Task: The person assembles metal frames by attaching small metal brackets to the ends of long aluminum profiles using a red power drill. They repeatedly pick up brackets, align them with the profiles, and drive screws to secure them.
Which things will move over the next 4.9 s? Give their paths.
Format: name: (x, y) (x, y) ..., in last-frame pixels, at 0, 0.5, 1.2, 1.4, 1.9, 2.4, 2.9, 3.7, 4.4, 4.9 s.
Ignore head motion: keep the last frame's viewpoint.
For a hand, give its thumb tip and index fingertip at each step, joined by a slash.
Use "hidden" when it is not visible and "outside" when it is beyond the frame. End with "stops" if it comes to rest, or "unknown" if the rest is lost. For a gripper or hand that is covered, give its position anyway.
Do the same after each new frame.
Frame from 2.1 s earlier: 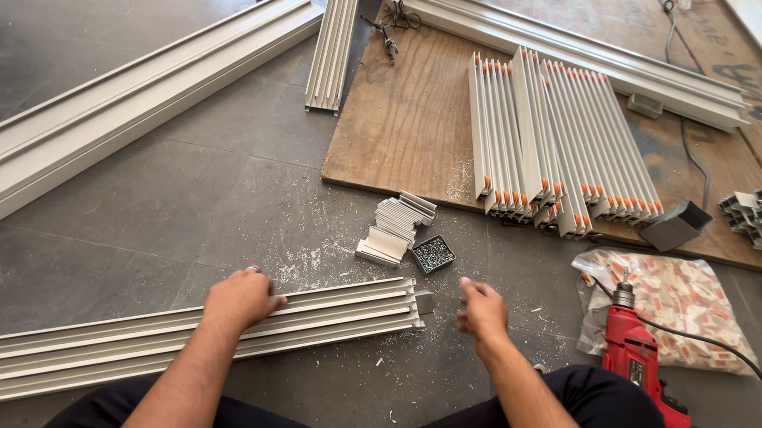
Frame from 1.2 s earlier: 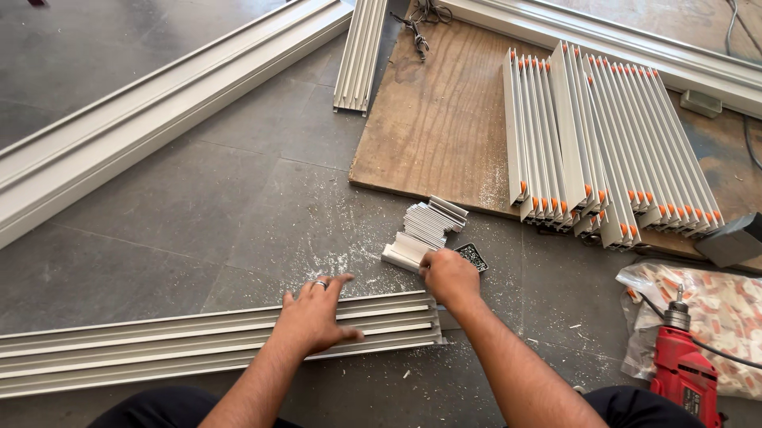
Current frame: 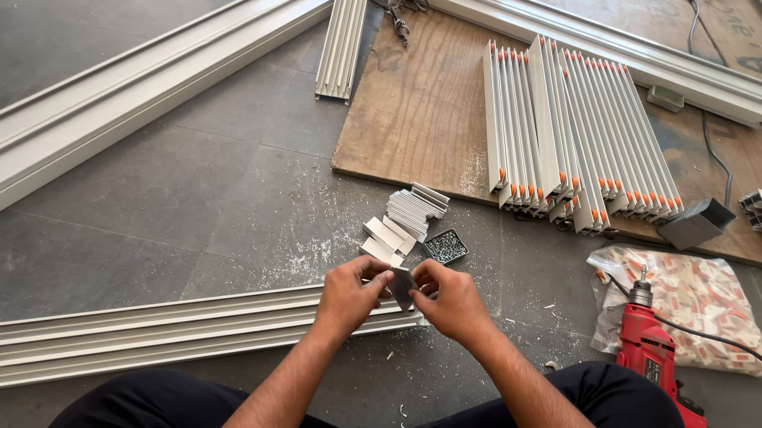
red power drill: (645, 348) (645, 348) (645, 348) (645, 348) (645, 348) (645, 348) (645, 348) (645, 348) (592, 308) (498, 286)
small metal bracket: (401, 287) (426, 283) (427, 292) (434, 300) (428, 296) (434, 297) (430, 300) (435, 298) stops
long grooved aluminum profile: (212, 334) (212, 334) (222, 326) (223, 325) (225, 325) (235, 321) (249, 314) stops
left hand: (389, 276)/(387, 270) (386, 278)/(389, 271) (365, 333)/(371, 265) (360, 332)/(367, 264) (363, 334)/(372, 267) (387, 338)/(379, 267) (424, 331)/(410, 271) (426, 327)/(412, 268) stops
right hand: (412, 291)/(414, 281) (443, 289)/(446, 280) (428, 301)/(439, 298) (439, 314)/(447, 306) (431, 296)/(436, 286) (439, 288)/(438, 275) (433, 309)/(425, 290) (443, 299)/(443, 281) (559, 297)/(582, 261) (467, 251)/(487, 227)

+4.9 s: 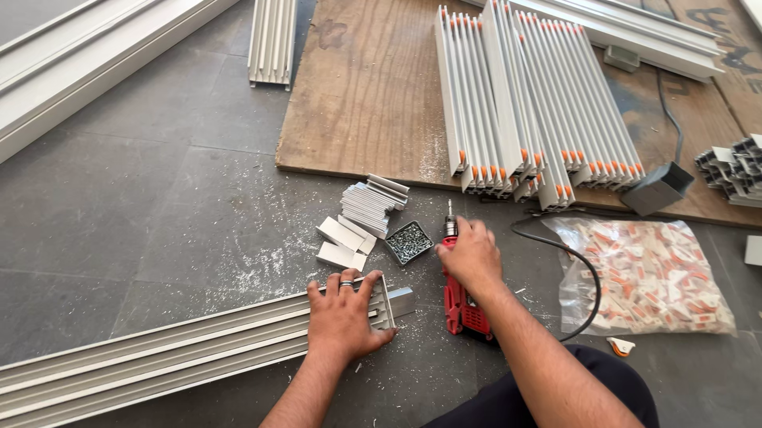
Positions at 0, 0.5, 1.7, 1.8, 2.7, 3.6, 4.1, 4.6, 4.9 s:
right hand: (435, 248)/(455, 221) (411, 243)/(418, 238) (469, 220)/(468, 217) (465, 214)/(462, 208) (447, 215)/(439, 211) (454, 257)/(467, 233) (451, 361)/(479, 271) (452, 363)/(479, 269) (461, 374)/(476, 275)

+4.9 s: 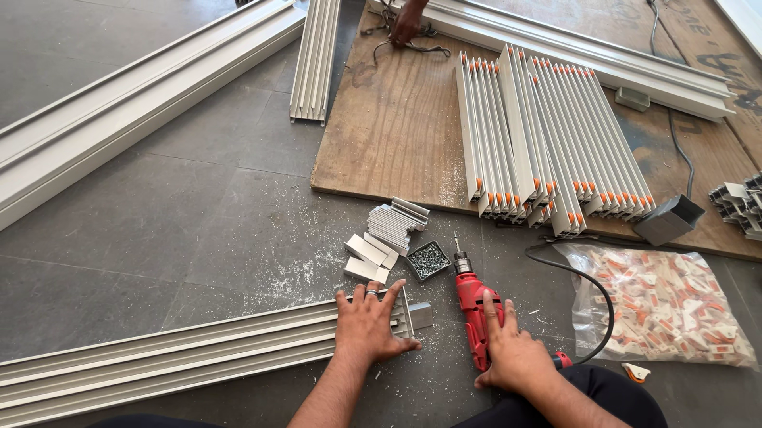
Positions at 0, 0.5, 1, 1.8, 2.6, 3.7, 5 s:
red power drill: (481, 316) (483, 302) (498, 288) (472, 289) (429, 271) (416, 275) (414, 280)
right hand: (476, 388)/(490, 291) (494, 345)/(489, 279) (510, 336)/(516, 276) (496, 305)/(469, 261) (442, 300)/(432, 256) (447, 297)/(412, 264) (447, 298)/(412, 268)

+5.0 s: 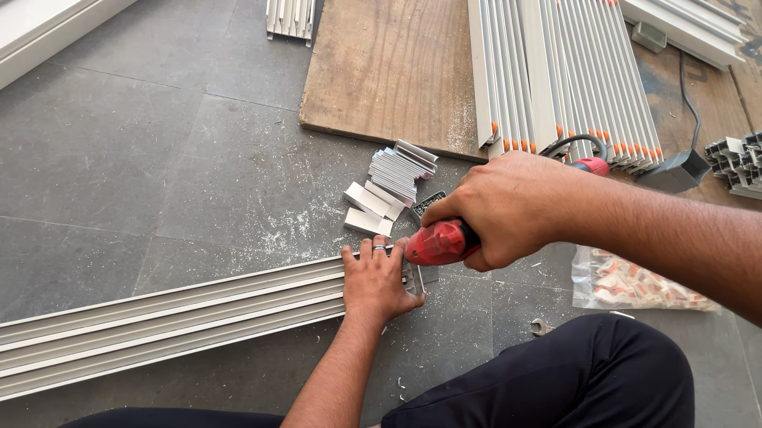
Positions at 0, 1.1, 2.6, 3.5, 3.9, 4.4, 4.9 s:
red power drill: (445, 241) (446, 239) (456, 251) (569, 228) (555, 217) (551, 216) (523, 244)
left hand: (421, 304)/(399, 238) (420, 305)/(398, 238) (420, 301)/(398, 232) (435, 269)/(412, 235) (431, 211)/(435, 211) (427, 188)/(423, 181) (374, 176)/(378, 180)
right hand: (479, 262)/(432, 222) (474, 265)/(435, 223) (487, 277)/(445, 235) (599, 229)/(559, 218) (588, 221)/(543, 208) (583, 224)/(538, 213) (551, 252)/(518, 243)

